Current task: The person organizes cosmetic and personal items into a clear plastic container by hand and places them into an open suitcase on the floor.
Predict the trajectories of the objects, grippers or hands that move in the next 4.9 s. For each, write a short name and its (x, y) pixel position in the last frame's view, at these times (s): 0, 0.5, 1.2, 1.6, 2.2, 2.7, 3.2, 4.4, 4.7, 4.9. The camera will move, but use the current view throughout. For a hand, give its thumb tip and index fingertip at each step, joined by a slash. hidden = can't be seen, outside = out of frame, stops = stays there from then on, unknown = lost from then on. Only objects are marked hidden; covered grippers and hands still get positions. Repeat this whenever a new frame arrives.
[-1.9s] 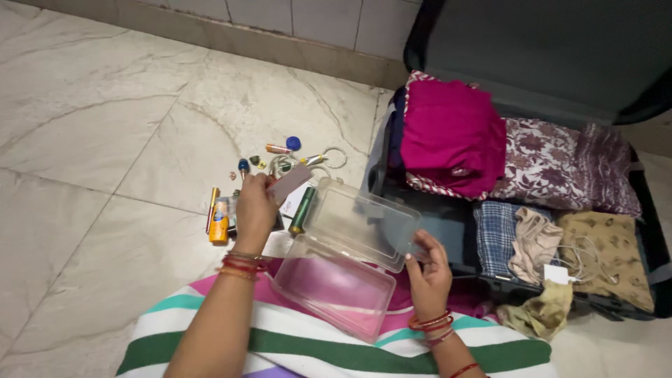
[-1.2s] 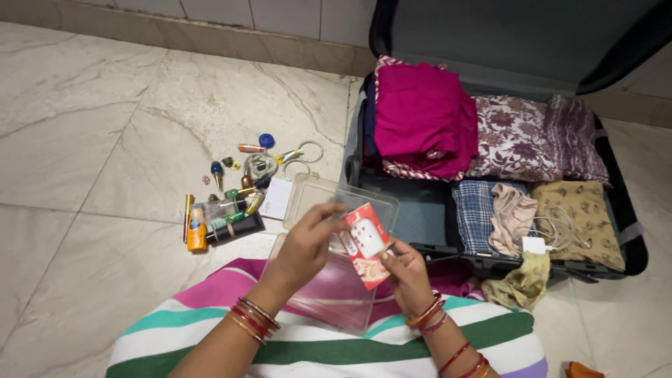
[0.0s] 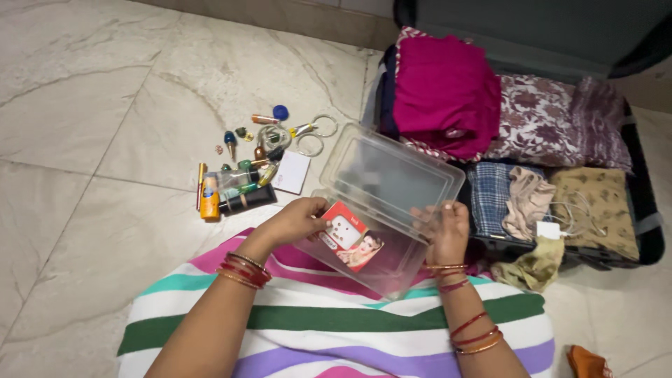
clear plastic hinged box: (380, 215) (436, 201) (417, 211) (415, 203) (412, 202) (406, 200) (404, 204) (402, 204) (404, 201) (407, 200)
red bindi packet: (350, 236) (370, 215) (384, 220) (381, 213) (397, 235) (404, 245) (395, 245) stops
black cosmetic tube: (248, 201) (248, 201) (248, 201) (248, 201) (248, 201) (248, 201) (248, 201) (272, 163) (369, 193) (395, 207)
left hand: (330, 224)/(332, 221) (349, 205)/(349, 200) (362, 210)/(363, 213) (358, 205)/(360, 209) (377, 222)/(376, 207) (383, 227)/(387, 202) (258, 182)/(254, 176) (260, 183)/(255, 172) (353, 197)/(363, 172) (371, 206)/(390, 189)
right hand: (448, 204)/(444, 203) (504, 204)/(496, 202) (472, 225)/(478, 213) (462, 220)/(481, 198) (448, 229)/(467, 194) (451, 230)/(467, 197) (456, 232)/(473, 202) (444, 225)/(455, 196) stops

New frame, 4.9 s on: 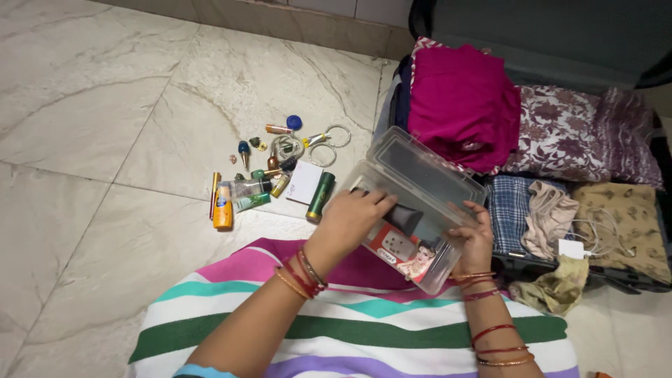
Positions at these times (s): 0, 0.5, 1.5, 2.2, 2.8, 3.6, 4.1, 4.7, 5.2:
black cosmetic tube: (397, 214) (385, 206) (376, 208) stops
clear tube with black cap: (250, 188) (250, 188) (250, 188) (254, 200) (280, 191) (339, 171) (378, 233) stops
left hand: (374, 214)/(392, 196) (369, 217)/(377, 196) (238, 190)/(237, 186) (249, 198)/(250, 190) (252, 195)/(249, 189) (348, 179)/(329, 124) (376, 238)/(399, 232) (378, 229)/(393, 224) (364, 244)/(363, 240)

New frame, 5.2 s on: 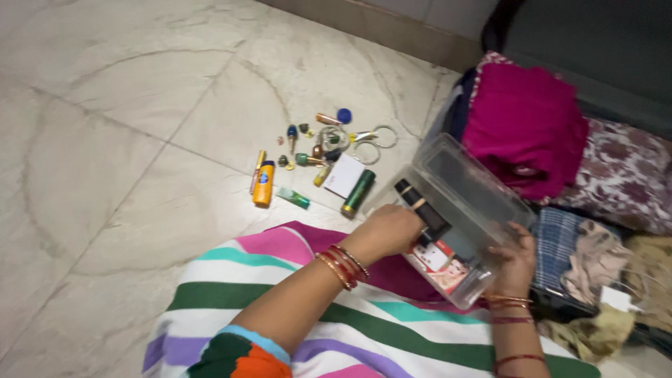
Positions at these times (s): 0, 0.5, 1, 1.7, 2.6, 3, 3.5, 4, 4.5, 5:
orange bottle with blue cap: (264, 184) (264, 184) (263, 171) (275, 149) (420, 231) (412, 235) (407, 241) stops
left hand: (406, 243)/(405, 240) (311, 151)/(315, 141) (269, 180)/(265, 178) (281, 163)/(266, 152) (417, 216)/(418, 202) (406, 223)/(405, 215) (385, 221)/(397, 225) (396, 213)/(389, 207) (325, 164)/(325, 162) (304, 181)/(306, 181)

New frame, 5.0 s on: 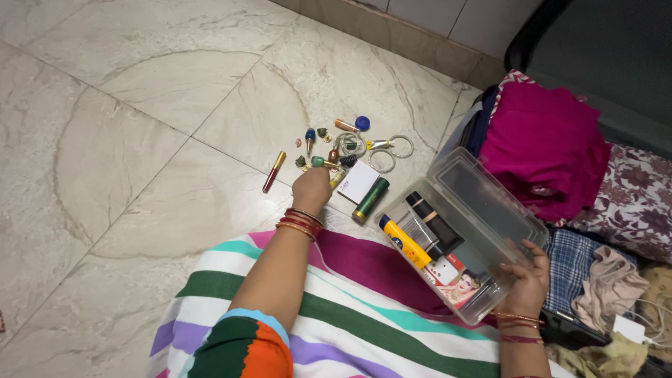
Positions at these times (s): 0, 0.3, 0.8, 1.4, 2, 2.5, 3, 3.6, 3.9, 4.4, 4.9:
small light green tube: (301, 193) (298, 192) (333, 184) (393, 172) (442, 210) (445, 208) (439, 201) (441, 203) (436, 207) stops
left hand: (323, 182)/(324, 182) (322, 194)/(322, 194) (335, 176)/(338, 176) (387, 160)/(387, 150) (438, 207)/(439, 194) (433, 210)/(441, 194) (430, 229)/(447, 208) (433, 228)/(444, 208) (422, 205)/(432, 182) (300, 161)/(295, 157) (279, 181)/(277, 180)

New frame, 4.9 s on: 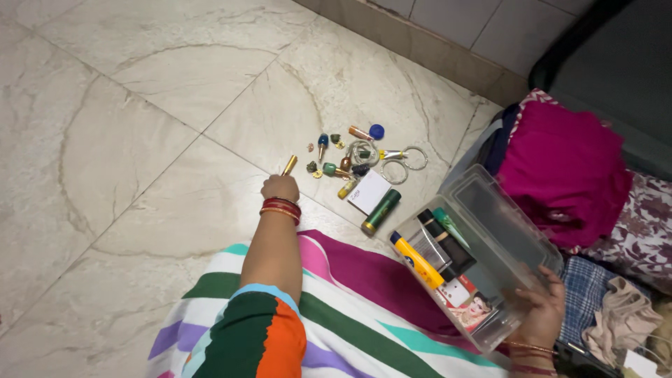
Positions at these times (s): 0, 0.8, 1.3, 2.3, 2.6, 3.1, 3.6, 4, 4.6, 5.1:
red lip gloss with gold cap: (287, 170) (328, 138) (397, 177) (434, 262) (435, 259) (431, 256) (446, 271) (457, 260) stops
left hand: (288, 185)/(286, 184) (315, 156)/(316, 143) (371, 180)/(381, 170) (416, 239)/(422, 238) (417, 243)/(420, 244) (413, 226)/(429, 224) (430, 259)/(438, 259) (431, 252)/(444, 250) (372, 209)/(382, 197) (372, 234)/(382, 223)

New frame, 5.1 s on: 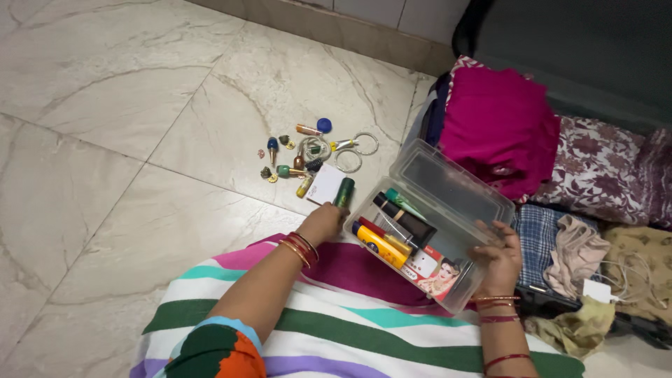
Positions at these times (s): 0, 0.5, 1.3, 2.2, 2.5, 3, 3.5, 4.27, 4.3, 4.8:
dark green bottle with gold end: (343, 197) (360, 161) (475, 237) (488, 248) (489, 257) (488, 257) (486, 256) (497, 242) (496, 241) (511, 233)
left hand: (337, 228)/(345, 216) (342, 179)/(345, 170) (413, 247)/(439, 231) (438, 272)/(435, 248) (450, 289)/(440, 259) (441, 283)/(444, 257) (441, 281)/(440, 259) (432, 247)/(449, 236) (432, 245)/(450, 235) (426, 238)/(430, 224)

